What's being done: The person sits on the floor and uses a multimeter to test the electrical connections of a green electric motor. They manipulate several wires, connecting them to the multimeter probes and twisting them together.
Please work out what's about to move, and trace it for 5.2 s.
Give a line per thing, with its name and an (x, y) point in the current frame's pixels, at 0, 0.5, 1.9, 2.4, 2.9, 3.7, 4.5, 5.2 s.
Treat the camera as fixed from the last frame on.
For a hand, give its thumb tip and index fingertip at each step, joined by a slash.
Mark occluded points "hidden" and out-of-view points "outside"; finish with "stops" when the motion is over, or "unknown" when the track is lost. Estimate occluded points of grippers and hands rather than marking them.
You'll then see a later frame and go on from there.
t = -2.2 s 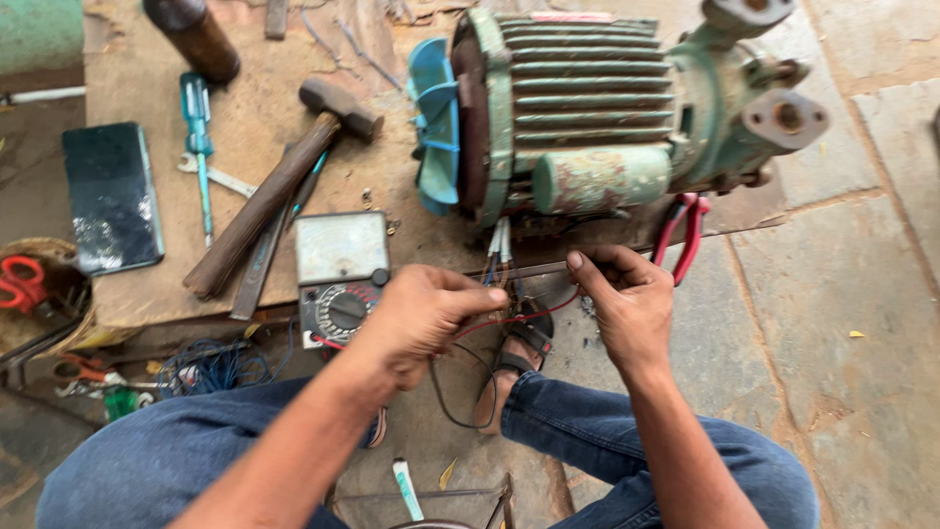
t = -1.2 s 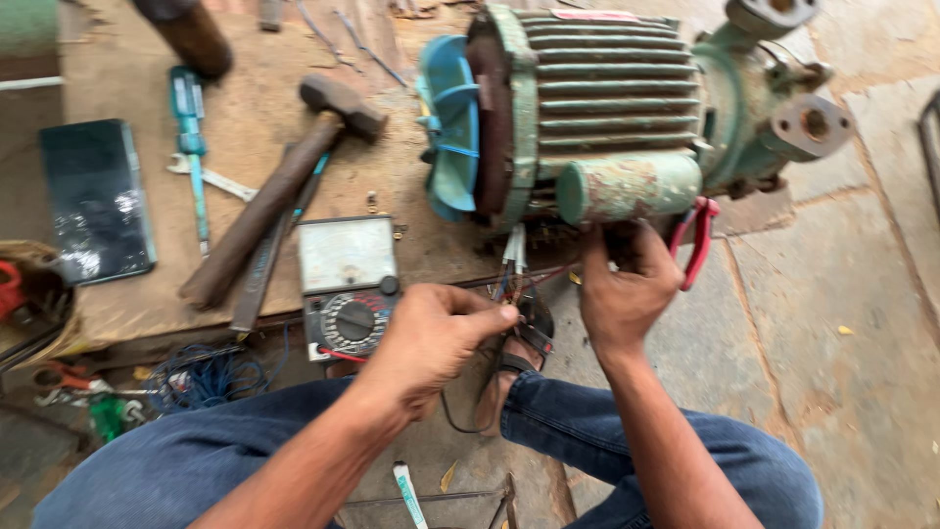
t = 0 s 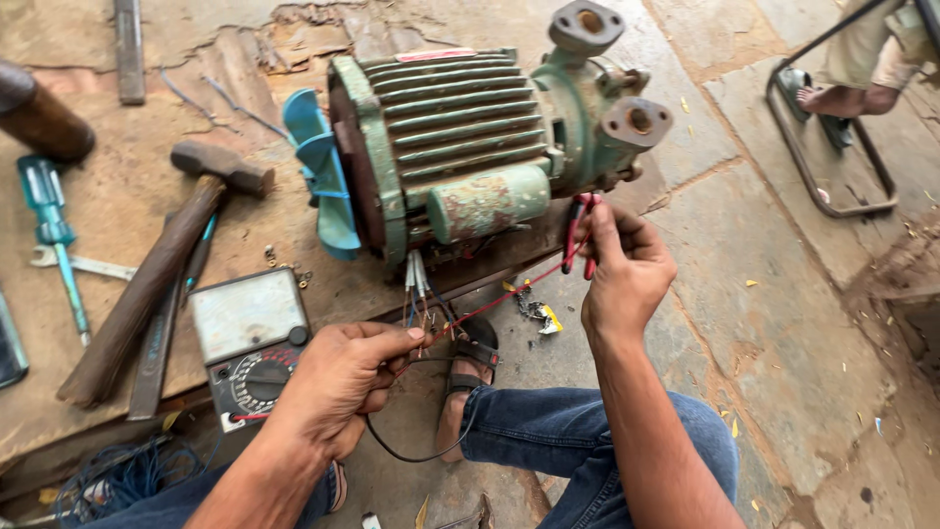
red multimeter test lead: (485, 307) (490, 297) (424, 360) (394, 369) (377, 371) (369, 371) (370, 372) (410, 364)
black multimeter test lead: (411, 458) (406, 468) (388, 474) (379, 471) (376, 402) (349, 383) (370, 378) (360, 379)
left hand: (416, 332)/(417, 350) (412, 341)/(414, 358) (419, 336)/(425, 340) (387, 319)/(406, 323) (347, 234)/(358, 218) (356, 208)/(354, 186) (379, 214)/(376, 187) (365, 225)/(371, 178)
right hand: (602, 208)/(600, 207) (560, 222)/(564, 210) (444, 334)/(438, 316) (437, 330)/(436, 316) (443, 330)/(444, 321) (444, 322)/(445, 313) (450, 322)/(452, 313) (465, 324)/(469, 315)

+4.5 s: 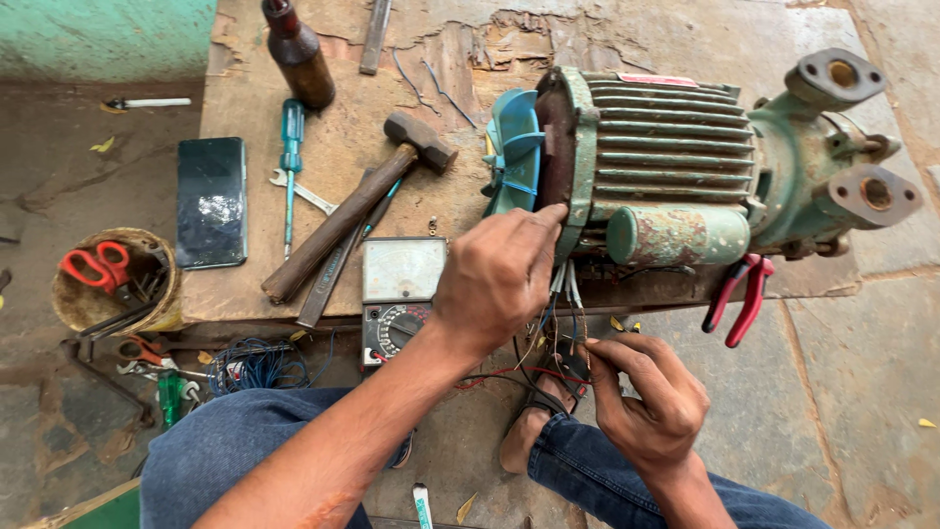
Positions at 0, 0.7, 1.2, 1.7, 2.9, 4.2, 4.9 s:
red multimeter test lead: (507, 375) (545, 379) (533, 381) (533, 384) (508, 380) (501, 395) (499, 390)
black multimeter test lead: (514, 381) (502, 378) (529, 369) (532, 392) (526, 379) (511, 387) (511, 391)
bunch of motor wires: (564, 313) (557, 313) (553, 305) (559, 313) (553, 311) (564, 313) (537, 321)
left hand: (557, 233)/(561, 208) (537, 239)/(554, 198) (539, 239)/(552, 198) (546, 237)/(559, 196) (541, 232)/(550, 198) (542, 245)/(556, 200) (532, 246)/(541, 207)
right hand: (592, 349)/(599, 341) (608, 355)/(616, 347) (587, 337)/(585, 323) (586, 331)/(585, 330) (563, 352)/(552, 340) (562, 361)/(552, 351) (506, 392)/(499, 379)

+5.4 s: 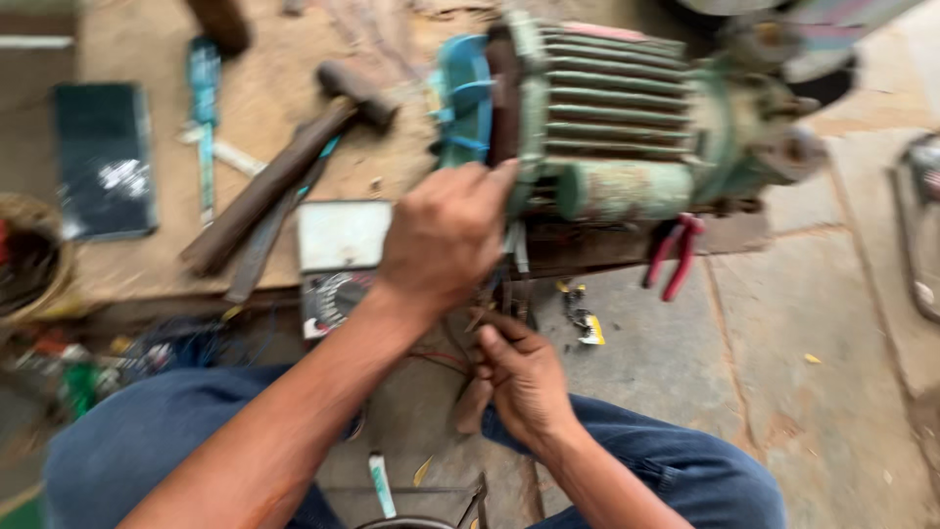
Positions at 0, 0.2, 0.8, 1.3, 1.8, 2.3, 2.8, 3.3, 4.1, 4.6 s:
red multimeter test lead: (438, 357) (443, 359) (439, 368) (452, 363) (447, 382) (452, 356) (450, 355) (455, 357) stops
black multimeter test lead: (452, 362) (451, 363) (448, 368) (435, 370) (419, 389) (394, 418) (402, 420) (405, 418) stops
left hand: (485, 204)/(501, 171) (498, 205)/(514, 168) (502, 211)/(512, 177) (504, 213)/(516, 174) (466, 271)/(471, 260) (461, 299)/(457, 298) (477, 302)/(460, 301) (480, 305)/(465, 309) (480, 303)/(464, 306) (485, 309)/(468, 310)
right hand: (488, 335)/(475, 318) (487, 330)/(472, 315) (496, 344)/(479, 327) (498, 356)/(476, 328) (502, 344)/(497, 341) (532, 321)/(521, 311) (524, 319)/(511, 315) (528, 325)/(514, 314) stops

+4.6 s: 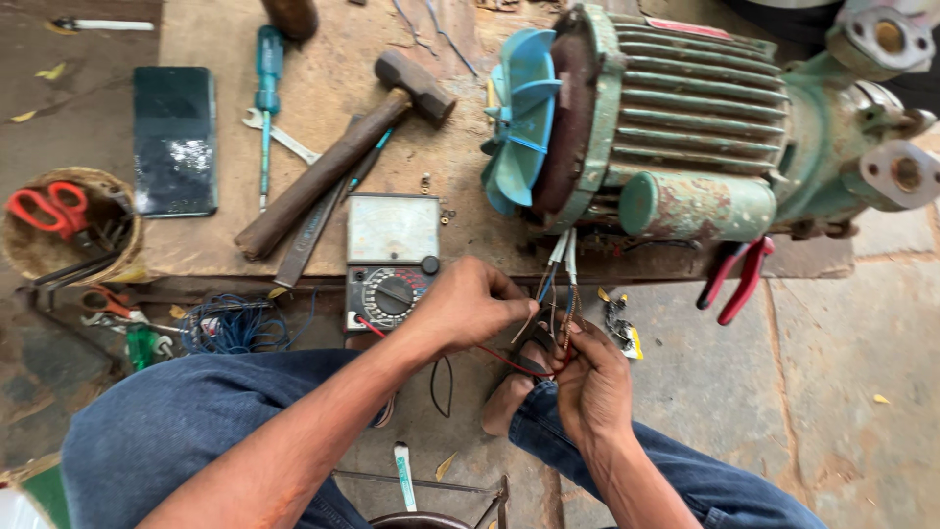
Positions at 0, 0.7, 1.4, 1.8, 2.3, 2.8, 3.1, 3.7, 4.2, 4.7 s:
red multimeter test lead: (499, 356) (497, 358) (407, 348) (412, 342) (384, 329) stops
black multimeter test lead: (442, 408) (440, 407) (431, 348) (432, 342) (426, 412) stops
bunch of motor wires: (557, 287) (559, 286) (563, 287) (563, 287) (553, 276) (538, 266) (540, 269) (550, 273) (546, 270) (544, 268)
left hand: (531, 308)/(512, 307) (530, 309)/(513, 310) (490, 410)/(482, 396) (484, 405)/(477, 393) (539, 291)/(525, 287) (517, 273)/(504, 277) (521, 278)/(503, 279) (555, 286)/(541, 282) (559, 294)/(542, 296) (554, 297)/(536, 300)
right hand: (576, 327)/(560, 317) (582, 331)/(562, 319) (539, 367)/(521, 389) (526, 368)/(513, 375) (590, 317)/(571, 334) (586, 305)/(569, 324) (607, 307)/(565, 327) (579, 322)/(563, 332) (571, 323)/(559, 332) (560, 323)/(550, 328)

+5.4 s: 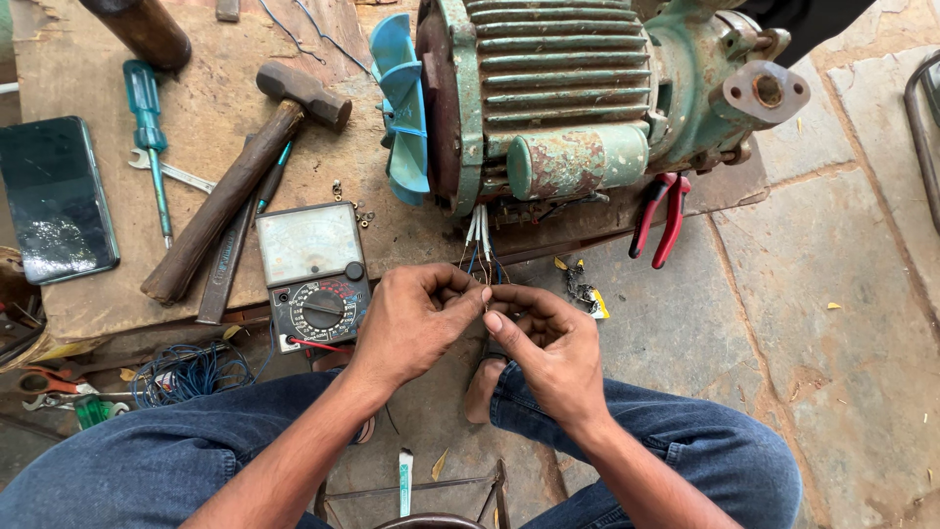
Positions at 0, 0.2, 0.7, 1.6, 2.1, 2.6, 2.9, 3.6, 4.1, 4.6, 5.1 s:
left hand: (482, 294)/(473, 293) (486, 296)/(477, 293) (486, 279)/(491, 276) (488, 281)/(489, 273) (491, 282)/(489, 280) (496, 300)/(490, 310) (493, 297)/(492, 297) stops
right hand: (491, 320)/(492, 294) (498, 322)/(498, 294) (510, 319)/(509, 290) (490, 338)/(521, 315) (490, 331)/(505, 320) (502, 331)/(510, 322) (514, 323)/(513, 319) (496, 335)/(510, 323) (508, 318)/(497, 331) (506, 325)/(497, 321) (496, 330)/(505, 314)

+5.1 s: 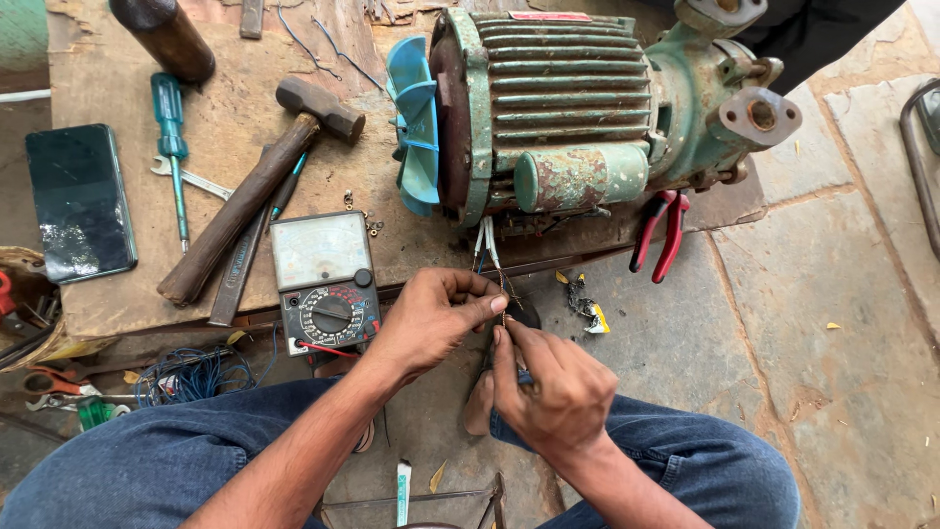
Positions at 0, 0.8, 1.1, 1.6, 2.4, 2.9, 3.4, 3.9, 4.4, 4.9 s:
left hand: (502, 301)/(499, 302) (504, 302)/(501, 304) (502, 302)/(498, 304) (489, 300)/(487, 304) (492, 304)/(498, 317) (507, 303)/(524, 326) (455, 300)/(445, 294) (447, 307)/(443, 299) (454, 300)/(451, 291) (447, 305)/(444, 294)
right hand: (502, 334)/(511, 318) (497, 339)/(510, 320) (510, 329)/(499, 328) (487, 330)/(472, 335) (510, 266)/(491, 282) (515, 267)/(487, 259) (549, 281)/(546, 279) (533, 290)/(538, 286) (541, 286)/(539, 287) (536, 295)/(542, 283)

